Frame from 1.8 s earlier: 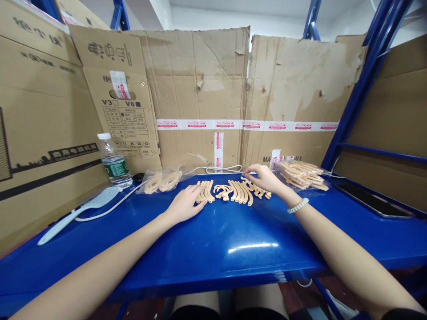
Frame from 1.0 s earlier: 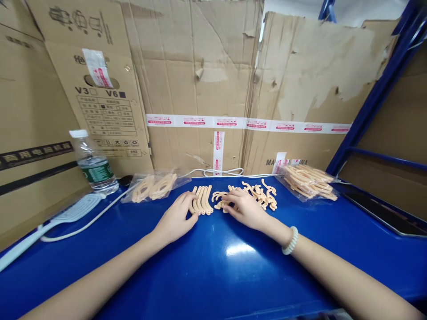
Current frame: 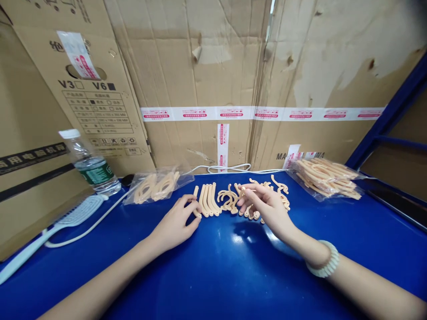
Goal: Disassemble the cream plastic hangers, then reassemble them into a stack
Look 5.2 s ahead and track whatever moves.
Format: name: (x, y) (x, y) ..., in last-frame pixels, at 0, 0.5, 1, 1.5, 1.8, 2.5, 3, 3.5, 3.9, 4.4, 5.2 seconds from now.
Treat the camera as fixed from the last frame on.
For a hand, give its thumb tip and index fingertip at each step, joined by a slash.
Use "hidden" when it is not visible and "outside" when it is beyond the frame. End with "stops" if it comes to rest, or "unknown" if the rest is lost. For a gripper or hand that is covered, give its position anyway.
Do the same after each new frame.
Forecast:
cream plastic hanger arm: (195, 197) (212, 222) (212, 218) (217, 203) (222, 210) (199, 217) (203, 222) (202, 221) (199, 220) (198, 213) (192, 211)
cream plastic hanger hook: (243, 190) (235, 204) (241, 191) (239, 199) (236, 203) (231, 206) (235, 208) (236, 211) (226, 218) (218, 204) (207, 208)
cream plastic hanger arm: (240, 195) (240, 195) (240, 195) (240, 195) (240, 195) (240, 195) (240, 195) (240, 195) (240, 195) (240, 192) (228, 181)
left hand: (197, 216)/(201, 216) (212, 228)/(218, 231) (212, 220)/(216, 221) (218, 229)/(222, 235) (219, 231)/(216, 209) (222, 229)/(217, 227) (222, 232)/(220, 232) (225, 235)/(220, 232) (229, 236)/(222, 232) (223, 227)/(219, 224) (223, 227)/(215, 224)
right hand: (244, 190)/(238, 191) (235, 207)/(232, 203) (235, 210)/(243, 209) (230, 217)/(232, 214) (227, 221)/(228, 215) (227, 220)/(226, 225) (225, 225)/(229, 227) (225, 228)/(228, 228) (220, 230)/(224, 233) (241, 211)/(240, 209) (245, 197)/(242, 200)

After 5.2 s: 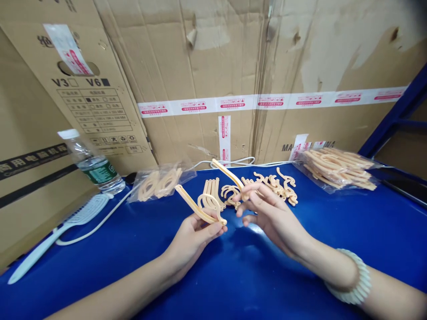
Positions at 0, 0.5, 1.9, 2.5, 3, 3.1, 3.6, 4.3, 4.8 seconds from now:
cream plastic hanger arm: (195, 207) (199, 211) (198, 214) (198, 216) (194, 210) (193, 209) (196, 210) (216, 250) (217, 257)
cream plastic hanger hook: (210, 204) (209, 214) (208, 217) (210, 218) (206, 204) (206, 201) (217, 198) (250, 222) (238, 223)
cream plastic hanger arm: (232, 176) (241, 192) (235, 206) (233, 206) (247, 208) (250, 216) (253, 231) (270, 244) (269, 249)
left hand: (227, 224)/(219, 220) (229, 227)/(217, 217) (230, 233)/(221, 227) (231, 238)/(218, 227) (225, 226)/(212, 221) (223, 222)/(210, 218) (225, 220)/(213, 221) (203, 247)/(198, 246) (201, 257)/(196, 257)
right hand: (250, 192)/(247, 195) (234, 215)/(234, 211) (225, 231)/(227, 226) (225, 236)/(231, 231) (241, 226)/(243, 215) (254, 225)/(249, 214) (270, 239)/(263, 233) (284, 236)/(280, 233) (292, 239)/(290, 244)

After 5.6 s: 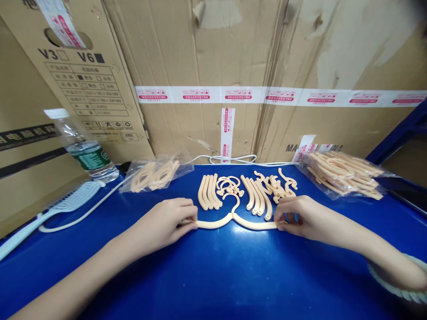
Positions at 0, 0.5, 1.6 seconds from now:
left hand: (195, 223)/(190, 229) (196, 225)/(192, 232) (218, 248)/(224, 205)
right hand: (281, 225)/(280, 231) (286, 228)/(284, 232) (256, 229)/(248, 197)

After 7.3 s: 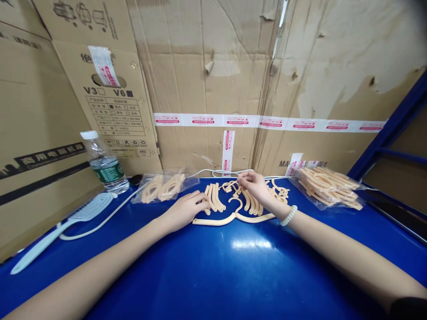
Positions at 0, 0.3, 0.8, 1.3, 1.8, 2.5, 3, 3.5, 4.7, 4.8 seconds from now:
cream plastic hanger arm: (206, 199) (206, 195) (219, 195) (213, 210) (211, 221) (209, 228) (211, 230) (214, 228) (209, 211) (209, 211)
cream plastic hanger hook: (235, 183) (236, 177) (249, 199) (248, 201) (238, 203) (237, 203) (237, 206) (239, 211) (223, 206) (223, 206)
left hand: (201, 205)/(209, 212) (194, 201)/(209, 204) (217, 204)/(219, 205) (230, 221)/(222, 215) (230, 224)/(220, 224) (229, 227)/(223, 238) (231, 229)/(228, 237) (231, 230)/(226, 236) (232, 225)/(223, 220) (232, 225)/(222, 220)
right hand: (237, 179)/(239, 179) (242, 177)/(246, 180) (247, 201)/(247, 200) (242, 213)/(241, 215) (237, 216)/(235, 221) (239, 214)/(237, 220) (236, 216)/(240, 225) (233, 222)/(240, 229) (246, 202)/(242, 204) (246, 205)/(242, 205)

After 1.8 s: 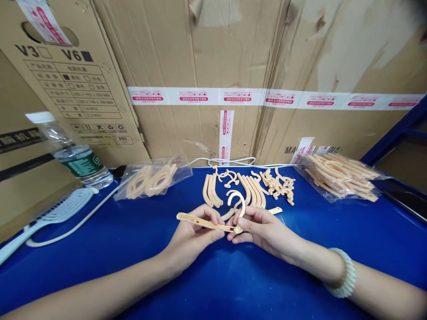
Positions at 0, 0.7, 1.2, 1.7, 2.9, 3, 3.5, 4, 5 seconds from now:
cream plastic hanger arm: (205, 223) (202, 231) (204, 233) (209, 231) (202, 211) (202, 211) (202, 209) (199, 208) (193, 212)
cream plastic hanger hook: (238, 203) (236, 202) (236, 207) (238, 212) (218, 206) (219, 205) (219, 204) (237, 203) (215, 204)
cream plastic hanger arm: (246, 188) (246, 188) (246, 188) (246, 188) (246, 188) (246, 188) (245, 187) (251, 187) (246, 198)
left hand: (227, 230)/(215, 228) (225, 232)/(218, 246) (228, 233)/(225, 243) (229, 236)/(222, 243) (230, 230)/(218, 223) (230, 230)/(218, 222) (228, 224)/(218, 221) (227, 220)/(224, 219) (226, 227)/(220, 221)
right hand: (236, 221)/(234, 225) (238, 217)/(236, 224) (235, 221)/(239, 229) (231, 227)/(239, 233) (247, 199)/(242, 202) (247, 201)/(242, 202) (245, 200)/(243, 203) (268, 179)/(262, 180) (237, 219)/(236, 209)

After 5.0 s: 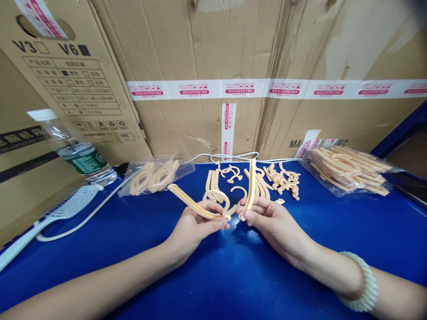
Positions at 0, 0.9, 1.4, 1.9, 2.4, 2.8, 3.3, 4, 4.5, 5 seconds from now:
cream plastic hanger arm: (197, 207) (202, 212) (204, 211) (204, 209) (204, 207) (195, 193) (208, 221) (218, 245) (215, 236) (215, 233)
cream plastic hanger hook: (219, 198) (217, 216) (223, 210) (221, 207) (221, 200) (219, 181) (234, 193) (243, 220) (241, 214) (242, 215)
cream plastic hanger arm: (252, 190) (251, 210) (251, 205) (251, 203) (257, 205) (260, 214) (271, 219) (277, 248) (273, 240) (274, 244)
left hand: (230, 221)/(223, 215) (236, 237)/(228, 231) (233, 232)/(227, 224) (234, 230)/(227, 223) (235, 227)/(225, 216) (224, 206)/(212, 200) (200, 230)/(196, 219) (202, 247)/(204, 243) (196, 238)/(203, 234) (194, 236)/(200, 233)
right hand: (242, 214)/(240, 204) (237, 226)/(234, 222) (237, 228)/(236, 223) (236, 229)/(236, 222) (235, 229)/(239, 220) (264, 212)/(263, 205) (278, 216)/(278, 208) (286, 246)/(286, 232) (285, 236)/(280, 226) (283, 238)/(279, 226)

